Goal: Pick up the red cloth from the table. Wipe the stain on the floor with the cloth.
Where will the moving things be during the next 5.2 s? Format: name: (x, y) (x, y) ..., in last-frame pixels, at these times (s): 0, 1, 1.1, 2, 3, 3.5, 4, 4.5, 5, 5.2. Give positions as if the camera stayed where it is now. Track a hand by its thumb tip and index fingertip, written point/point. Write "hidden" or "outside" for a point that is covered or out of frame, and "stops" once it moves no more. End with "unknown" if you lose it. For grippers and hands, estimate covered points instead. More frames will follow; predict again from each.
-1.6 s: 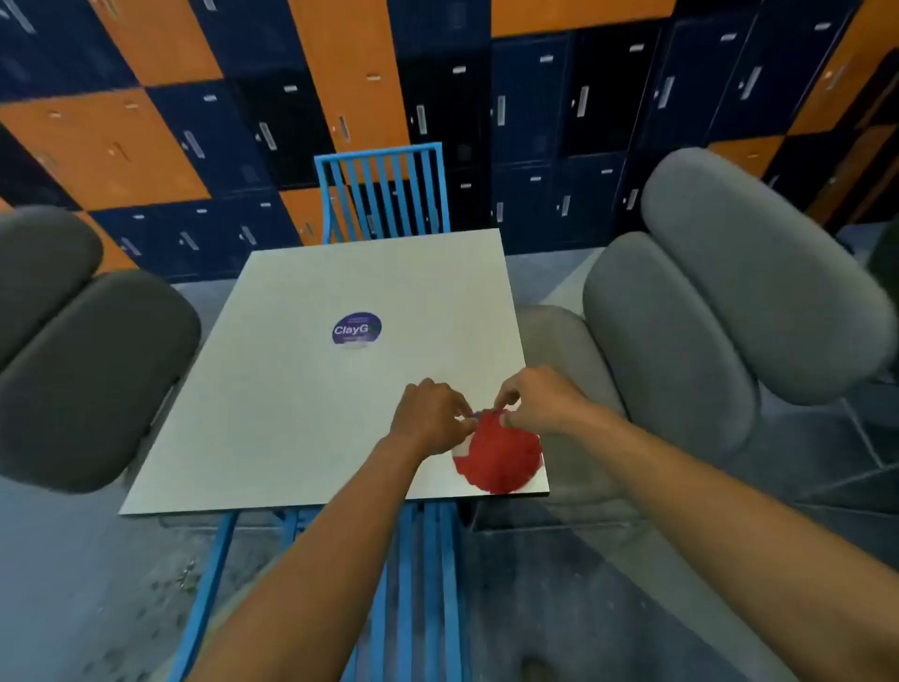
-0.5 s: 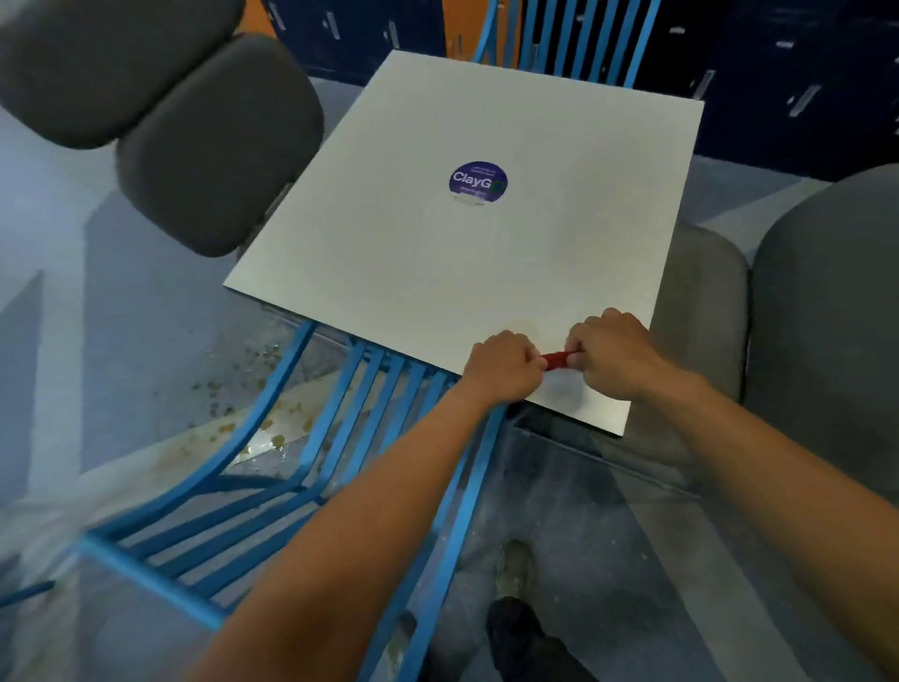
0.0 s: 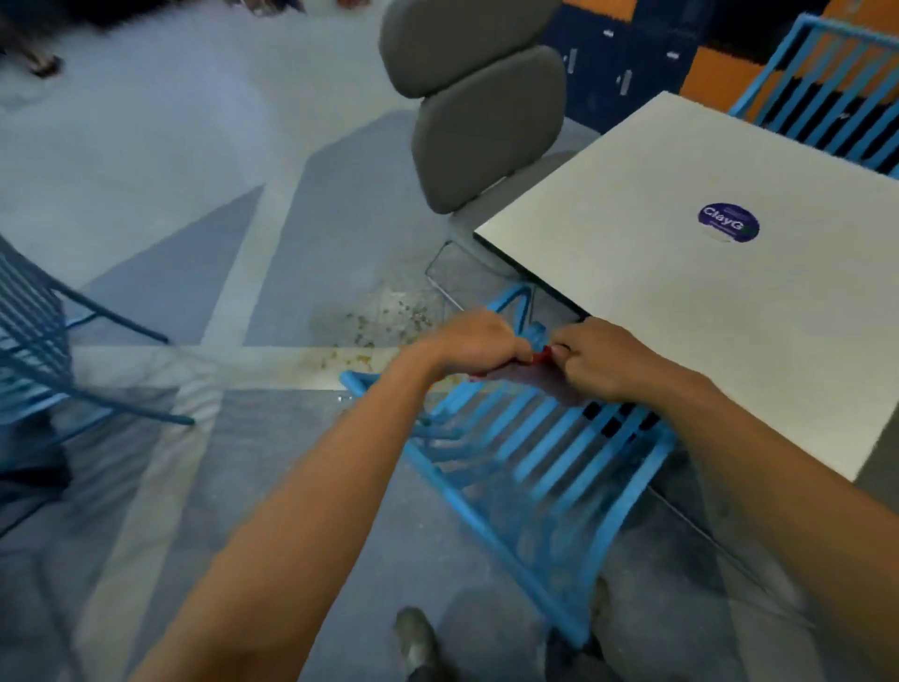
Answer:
round red cloth: (538, 370) (186, 385) (182, 369) (250, 383) (339, 437) (394, 444) (366, 424) (349, 422) (328, 409) (339, 398)
left hand: (529, 357)/(500, 369) (176, 372)/(158, 381) (178, 358)/(161, 370) (246, 376)/(242, 377) (322, 444)/(343, 447) (383, 451)/(400, 455) (352, 435)/(372, 436) (339, 425)/(351, 432) (319, 422)/(340, 420) (330, 412)/(348, 407)
right hand: (566, 355)/(575, 369) (212, 368)/(215, 375) (209, 357)/(209, 364) (250, 392)/(249, 395) (351, 439)/(351, 441) (370, 455)/(369, 455) (365, 464)/(365, 465) (363, 465)/(364, 465) (358, 434)/(359, 435) (350, 411)/(354, 414)

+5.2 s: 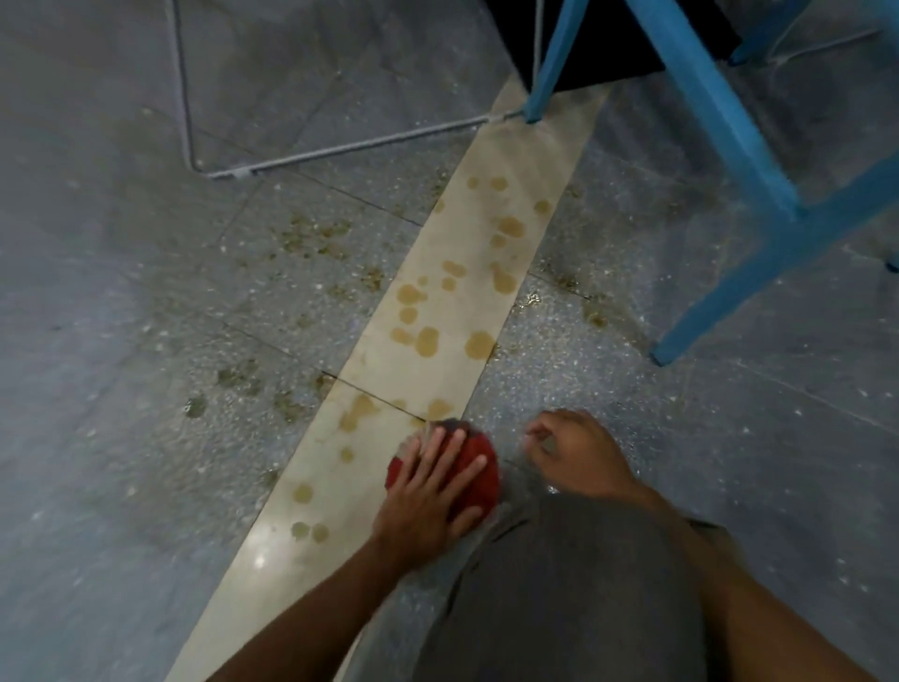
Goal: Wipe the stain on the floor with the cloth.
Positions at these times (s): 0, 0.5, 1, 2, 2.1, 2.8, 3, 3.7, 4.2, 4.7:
round red cloth: (442, 474) (419, 479) (319, 507) (273, 451) (338, 457) (379, 498) (308, 475) (318, 423) (287, 473) (263, 527)
left hand: (476, 508)/(476, 456) (455, 497)/(440, 451) (359, 504)/(320, 470) (311, 435)/(269, 414) (377, 455)/(341, 419) (422, 536)/(412, 477) (349, 491)/(327, 444) (361, 423)/(327, 388) (328, 474)/(295, 437) (309, 535)/(278, 493)
right hand: (528, 441)/(529, 437) (483, 432)/(487, 425) (473, 428)/(476, 407) (479, 429)/(477, 402) (469, 434)/(469, 410) (449, 430)/(447, 401) (471, 420)/(470, 392) (479, 443)/(478, 418) (447, 437)/(446, 413) (441, 427)/(438, 404)

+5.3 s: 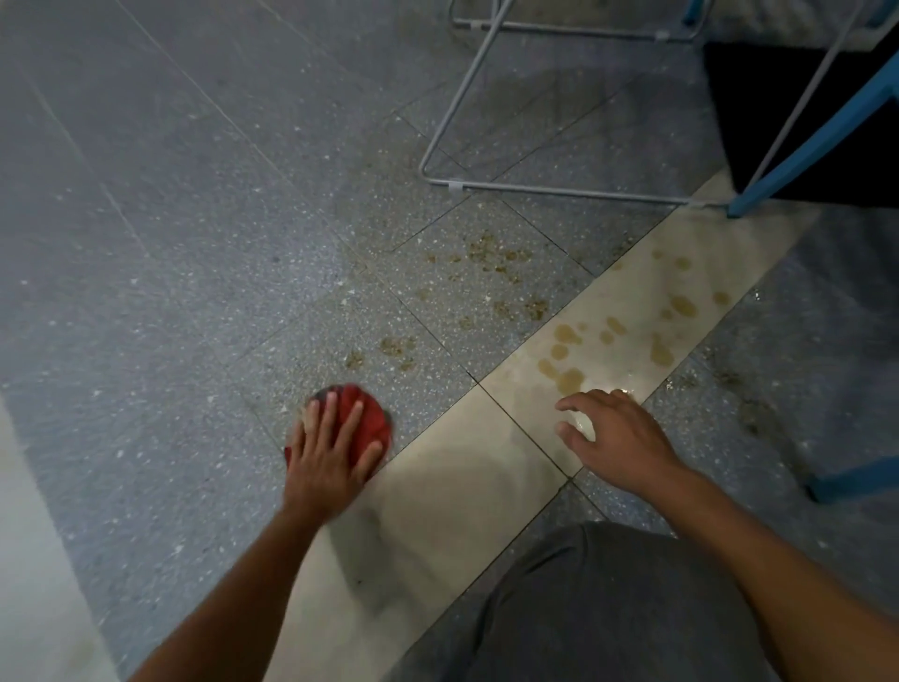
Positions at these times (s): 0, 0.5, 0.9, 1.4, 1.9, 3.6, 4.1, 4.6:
round red cloth: (340, 435) (380, 457) (448, 399) (440, 389) (440, 410) (631, 523) (718, 499) hidden
left hand: (376, 455)/(355, 414) (406, 492)/(406, 441) (483, 419)/(472, 377) (482, 395)/(451, 360) (480, 428)/(457, 384) (603, 473)/(611, 463) (668, 437)/(672, 410) unknown
right hand: (562, 427)/(560, 408) (576, 447)/(574, 428) (581, 468)/(579, 449) (602, 474)/(599, 450) (631, 486)/(633, 457) (599, 542)/(600, 523) (741, 505)/(739, 495) unknown

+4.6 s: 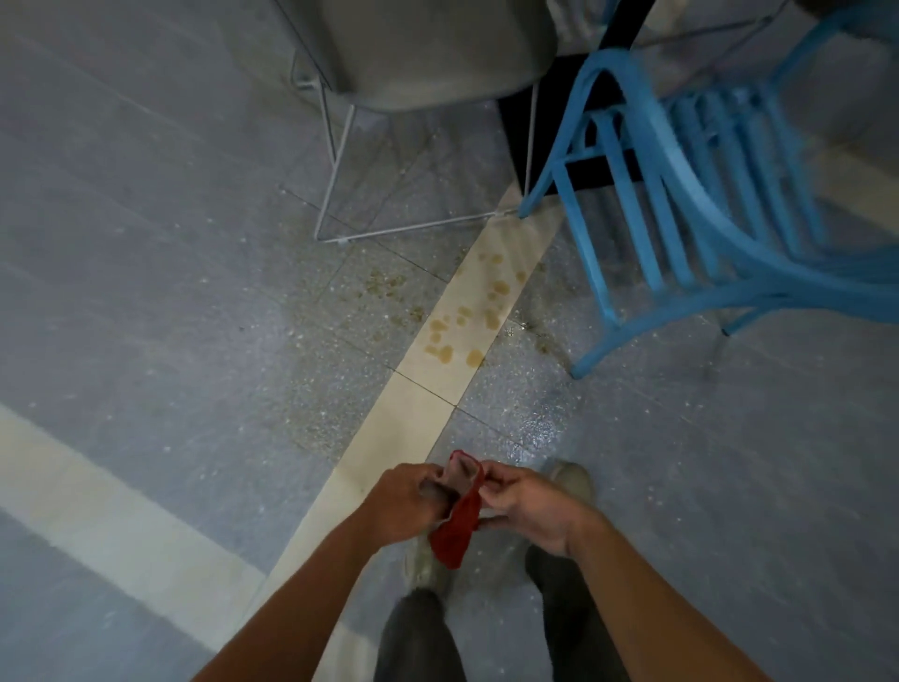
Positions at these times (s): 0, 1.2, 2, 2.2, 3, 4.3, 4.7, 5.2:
round red cloth: (458, 508) (355, 401) (285, 334) (305, 324) (340, 310) (358, 283) (366, 334) (400, 317)
left hand: (447, 499)/(450, 496) (329, 422)/(318, 425) (261, 331)/(263, 340) (288, 316)/(296, 321) (345, 332)/(359, 311) (361, 300)/(374, 281) (356, 350)/(378, 344) (400, 337)/(417, 322)
right hand: (478, 498)/(465, 491) (370, 411)/(374, 404) (301, 345)/(304, 347) (315, 333)/(320, 333) (381, 325)/(388, 307) (397, 334)/(416, 322) (402, 333)/(420, 315) (410, 346)/(426, 329)

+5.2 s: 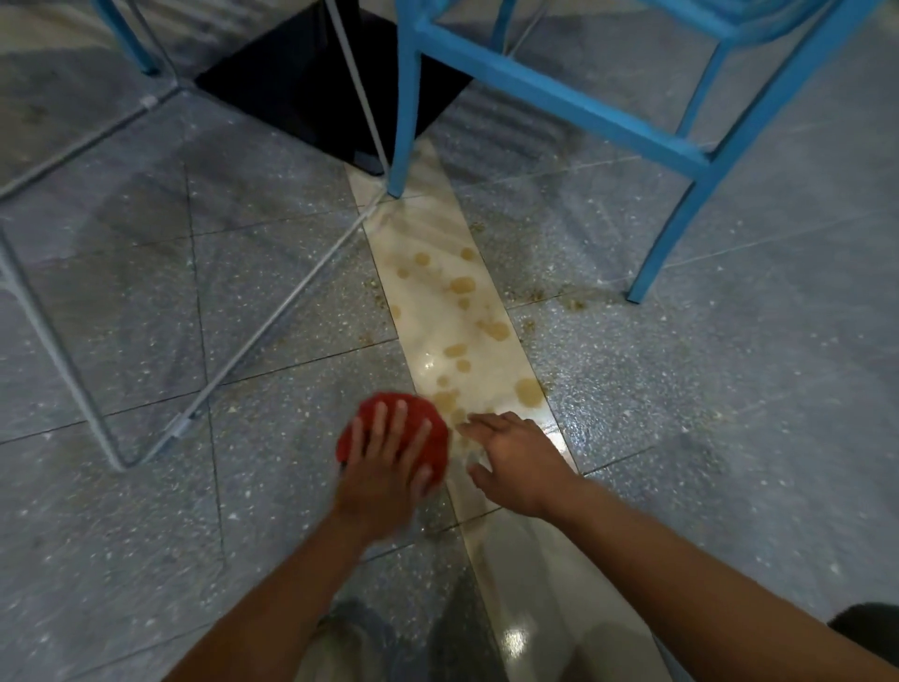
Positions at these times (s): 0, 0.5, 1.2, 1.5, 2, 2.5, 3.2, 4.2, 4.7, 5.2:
round red cloth: (393, 443) (326, 355) (378, 438) (370, 508) (445, 558) (435, 550) (440, 417) (410, 500) (439, 464) (413, 448)
left hand: (425, 469)/(421, 425) (363, 363)/(347, 325) (416, 451)/(395, 408) (375, 554)/(392, 496) (423, 571)/(443, 529) (375, 406)/(379, 375) (366, 435)/(349, 415) (349, 442)/(323, 427) (389, 427)/(359, 404) (397, 400)/(405, 385)
right hand: (471, 463)/(460, 416) (486, 465)/(474, 426) (474, 476)/(463, 432) (479, 469)/(466, 428) (447, 478)/(439, 458) (377, 634)/(406, 563) (405, 431)/(427, 381) (391, 532)/(382, 473) (416, 480)/(422, 429) (432, 427)/(411, 423)

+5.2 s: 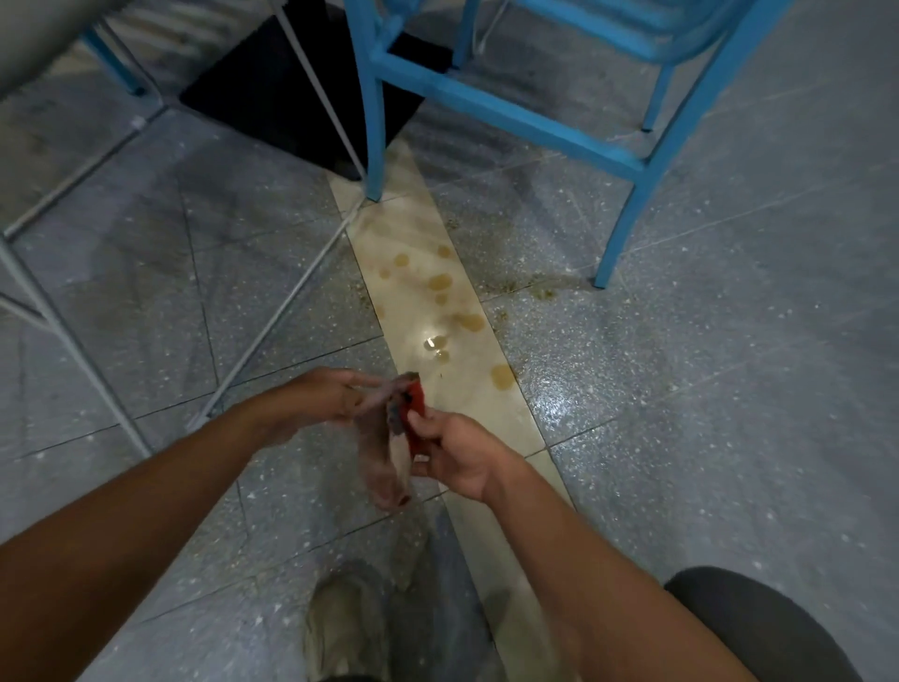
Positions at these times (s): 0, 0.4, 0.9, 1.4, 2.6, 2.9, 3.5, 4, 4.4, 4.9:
round red cloth: (393, 440) (432, 546) (658, 644) (650, 107) (319, 342) (322, 344) (343, 318) (355, 304) (376, 260) (405, 224)
left hand: (377, 400)/(386, 386) (407, 483)/(415, 488) unknown
right hand: (407, 422)/(390, 419) (431, 463)/(414, 488) (709, 453)/(602, 527) (742, 92)/(687, 149) (411, 274)/(393, 273) (449, 270)/(434, 262) (489, 263)/(479, 245) (509, 260)/(501, 245) (501, 278)/(492, 263) (507, 258)/(499, 241)

